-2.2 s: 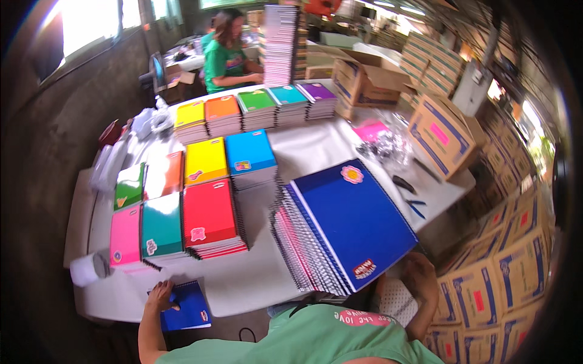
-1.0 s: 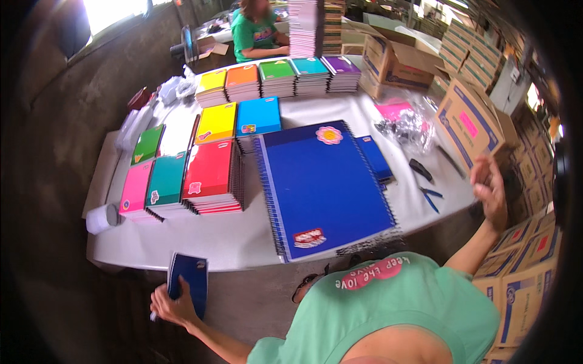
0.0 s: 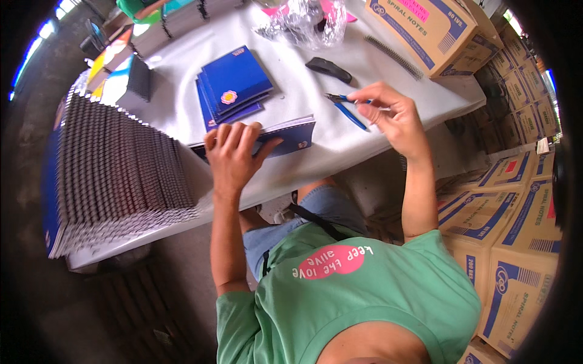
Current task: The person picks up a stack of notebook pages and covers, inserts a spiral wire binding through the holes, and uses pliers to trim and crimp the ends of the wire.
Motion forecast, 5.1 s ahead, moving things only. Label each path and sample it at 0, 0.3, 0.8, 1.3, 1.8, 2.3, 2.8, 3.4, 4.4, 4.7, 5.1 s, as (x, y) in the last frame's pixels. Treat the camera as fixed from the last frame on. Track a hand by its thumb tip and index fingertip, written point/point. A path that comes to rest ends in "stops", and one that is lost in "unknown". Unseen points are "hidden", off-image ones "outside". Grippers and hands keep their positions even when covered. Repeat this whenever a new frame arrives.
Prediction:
blue notebook with flower sticker: (264, 141) (262, 141) (261, 140) (256, 142) (244, 147) (246, 146) (245, 148) (254, 166) (242, 154) (244, 153) (247, 149)
black spiral wire coil: (387, 132) (338, 105) (310, 144) (324, 113) (315, 125) (340, 128) (327, 122) (354, 146) (317, 136) (328, 131) (335, 155)
left hand: (276, 142)/(257, 131) (271, 140)/(261, 118) (275, 140)/(262, 114) (275, 142)/(262, 118) (282, 136)/(261, 128) (289, 132)/(261, 131) (301, 129)/(267, 134) (290, 181)/(285, 185) (298, 140)/(273, 133) (295, 141)/(265, 125) (296, 144)/(267, 130)
right hand: (359, 107)/(354, 96) (332, 112)/(324, 101) (310, 151)/(315, 113) (324, 119)/(320, 109) (318, 129)/(310, 125) (315, 121)/(309, 115) (314, 121)/(307, 117) (332, 168)/(324, 159) (315, 141)/(296, 123) (317, 142)/(308, 106) (322, 87)/(309, 81)

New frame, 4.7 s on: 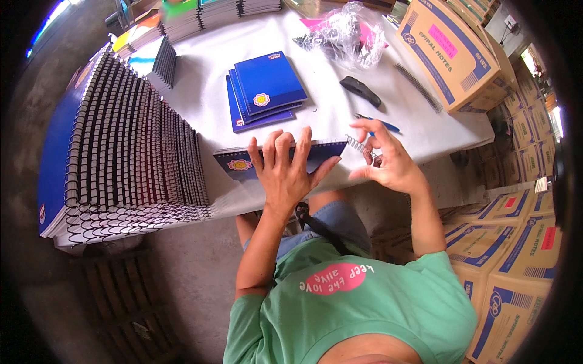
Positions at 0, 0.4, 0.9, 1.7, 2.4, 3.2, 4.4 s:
blue notebook with flower sticker: (278, 158) (283, 155) (286, 153) (273, 152) (289, 164) (296, 163) (275, 137)
black spiral wire coil: (366, 152) (367, 175) (366, 166) (364, 162) (341, 150) (307, 151) (287, 122)
black rubbing pad: (361, 91) (361, 91) (383, 119) (361, 123) (350, 136) (304, 130) (372, 88)
left hand: (330, 156)/(306, 134) (331, 159)/(306, 140) (328, 155)/(302, 153) (340, 165)/(308, 131) (305, 156)/(263, 143) (286, 156)/(233, 131) (269, 155)/(256, 142)
right hand: (354, 160)/(351, 125) (361, 108)/(348, 99) (369, 124)/(363, 114) (345, 132)/(338, 125) (331, 132)/(327, 126) (296, 139)/(281, 131) (370, 133)/(372, 116)

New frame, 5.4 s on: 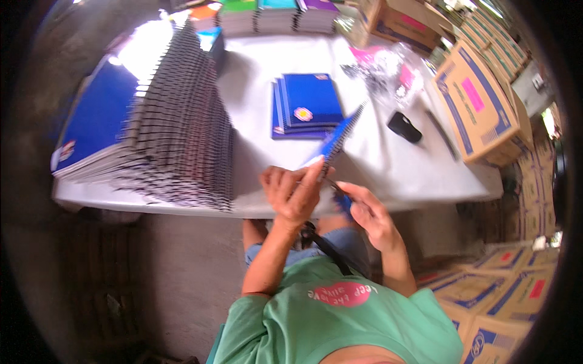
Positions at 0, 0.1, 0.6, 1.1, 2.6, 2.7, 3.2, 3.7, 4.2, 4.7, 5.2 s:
blue notebook with flower sticker: (333, 146) (326, 139) (364, 190) (101, 97) (111, 80) stops
blue notebook with flower sticker: (312, 99) (312, 99) (312, 99) (312, 99) (324, 88) (315, 92) (359, 168) (357, 164) (356, 167) (352, 162) (352, 165)
black spiral wire coil: (343, 139) (332, 134) (343, 90) (177, 64) hidden hidden hidden hidden hidden hidden hidden
black spiral wire coil: hidden hidden hidden hidden (466, 132) (466, 132) (444, 135) (452, 114) (418, 160) (412, 170) (418, 169)
blue-handled pliers: (343, 197) (362, 190) (390, 161) stops
left hand: (322, 167)/(317, 157) (316, 161)/(301, 150) (193, 233)/(69, 247) (51, 156)/(63, 136) (279, 91)/(282, 86) (280, 92)/(281, 85) (330, 170)/(343, 164) (346, 172)/(356, 159) (354, 170)/(363, 154) (355, 166)/(359, 153) (365, 167)/(342, 161)
right hand: (352, 209)/(346, 185) (364, 198)/(360, 176) (449, 98)/(457, 58) (153, 13)/(159, 13) (345, 120)/(349, 115) (362, 128)/(362, 122) (428, 123)/(429, 120) (443, 107)/(436, 93) (402, 169)/(400, 158) (400, 177)/(395, 166) (395, 174)/(401, 164)

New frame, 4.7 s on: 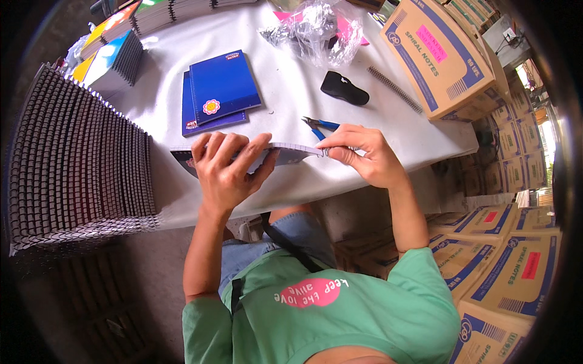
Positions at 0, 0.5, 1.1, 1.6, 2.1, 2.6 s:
black spiral wire coil: (335, 151) (345, 147) (332, 173) (358, 156) (369, 177) (309, 134)
black rubbing pad: (344, 88) (344, 88) (340, 96) (321, 147) (335, 178) (302, 121)
left hand: (268, 153)/(267, 138) (283, 151)/(249, 152) (279, 170)/(252, 156) (294, 167)/(267, 162) (299, 172)/(268, 140) (289, 159)/(240, 115)
right hand: (330, 157)/(322, 143) (323, 155)/(329, 140) (348, 104)/(346, 87) (336, 150)/(316, 148) (328, 160)/(311, 149) (311, 136)/(294, 125)

